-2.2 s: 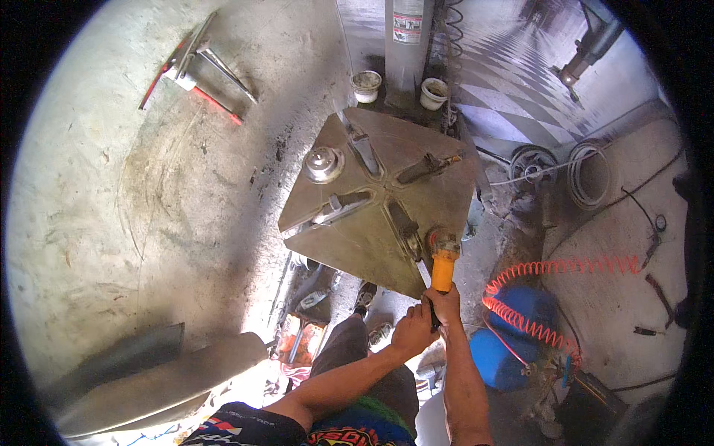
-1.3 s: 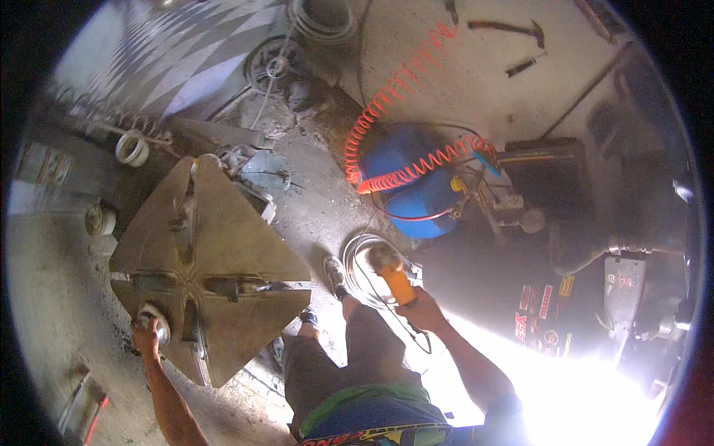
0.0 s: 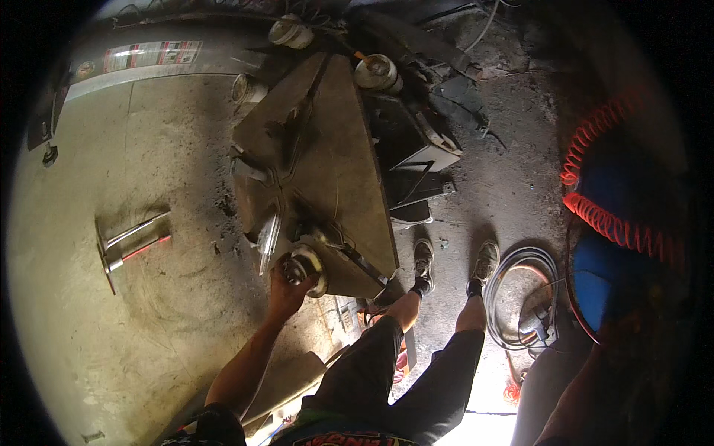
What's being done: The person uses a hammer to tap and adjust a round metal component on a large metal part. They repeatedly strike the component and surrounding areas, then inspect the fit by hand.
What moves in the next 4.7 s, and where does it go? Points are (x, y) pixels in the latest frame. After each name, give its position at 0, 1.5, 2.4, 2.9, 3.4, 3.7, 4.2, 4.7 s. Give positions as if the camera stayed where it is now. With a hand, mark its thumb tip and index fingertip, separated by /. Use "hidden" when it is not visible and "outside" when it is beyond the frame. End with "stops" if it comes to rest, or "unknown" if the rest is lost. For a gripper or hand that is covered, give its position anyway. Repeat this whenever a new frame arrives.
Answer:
orange angle grinder: hidden (636, 322) (625, 342) (625, 342) (625, 342) (625, 342) hidden hidden
black oil bottle with yellow nozzle: hidden hidden hidden hidden hidden (146, 339) (149, 255) (186, 158)
left hand: (314, 279)/(287, 255) (276, 259)/(261, 245) (226, 252)/(233, 229) (246, 269)/(254, 249) (216, 291)/(221, 264) (161, 363)/(140, 304) (141, 313)/(139, 294) (126, 342)/(114, 351)
right hand: (608, 313)/(626, 314) (601, 315)/(611, 323) unknown

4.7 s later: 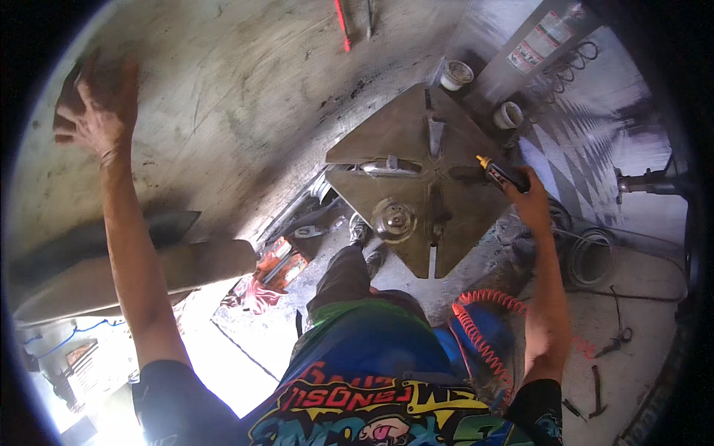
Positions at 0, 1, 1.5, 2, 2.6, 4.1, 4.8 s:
black oil bottle with yellow nozzle: (505, 176) (487, 150) (498, 148) (481, 142) (478, 124) (479, 97) (465, 97)
left hand: (141, 60)/(98, 50) (129, 69)/(99, 56) (127, 71)/(100, 58) (129, 69)/(101, 57) (130, 65)/(97, 56) (124, 75)/(92, 65) (127, 69)/(93, 62)
right hand: (508, 183)/(515, 168) (487, 159)/(494, 141) (497, 156)/(505, 140) (481, 150)/(489, 134) (476, 131)/(485, 116) (473, 101)/(486, 90) (461, 103)/(471, 89)

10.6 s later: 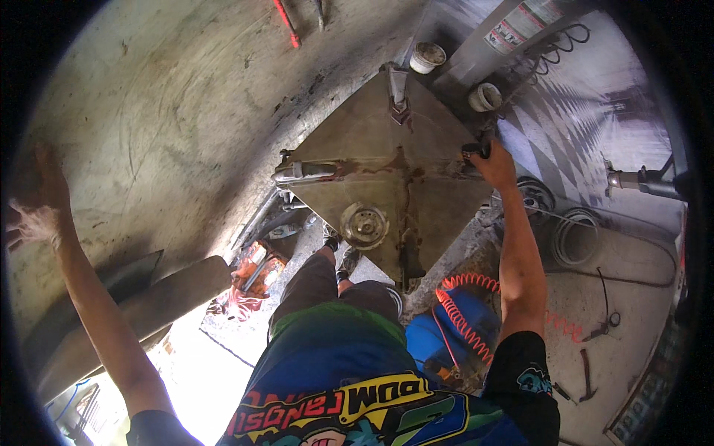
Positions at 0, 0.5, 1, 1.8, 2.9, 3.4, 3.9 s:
black oil bottle with yellow nozzle: (476, 151) (474, 150) (479, 146) (498, 144) (458, 164) (455, 168) (466, 165)
right hand: (474, 153)/(487, 143) (470, 152)/(484, 143) (475, 146)/(486, 138) (494, 148)/(506, 142) (454, 163)/(468, 160) (450, 166)/(465, 158) (461, 167)/(475, 161)

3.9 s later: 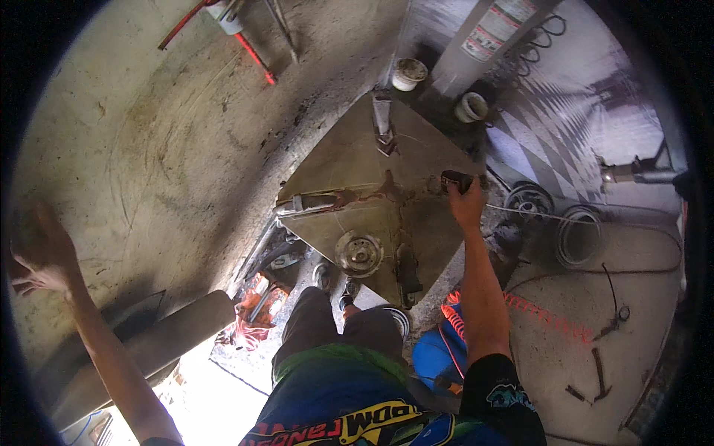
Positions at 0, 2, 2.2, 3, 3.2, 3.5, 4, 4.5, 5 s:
right hand: (450, 185)/(465, 177) (414, 370)/(420, 363) (377, 382)/(385, 375) unknown

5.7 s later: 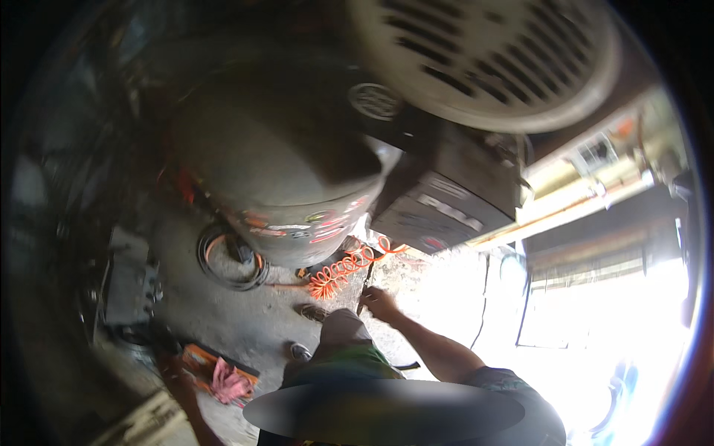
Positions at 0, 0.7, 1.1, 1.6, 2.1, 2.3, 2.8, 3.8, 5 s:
air blow gun with orange coiled hose: (340, 271) (351, 290) (348, 349) (324, 345) (325, 331) (336, 309) (328, 319) (321, 319) (291, 348)
left hand: (173, 371)/(166, 358) (273, 372)/(264, 364) (279, 396)/(272, 394) (274, 401)/(270, 402) (361, 397)/(361, 403) (358, 406)/(358, 406) (366, 406)/(367, 407) (362, 412)/(368, 412) (320, 389)/(317, 388)
right hand: (361, 298)/(362, 295) (510, 204)/(516, 196) (416, 375)/(417, 374) (335, 381)/(335, 376) (343, 363)/(347, 350) (354, 359)/(354, 346) (360, 351)/(366, 335) (338, 361)/(343, 357) (383, 386)/(386, 380)

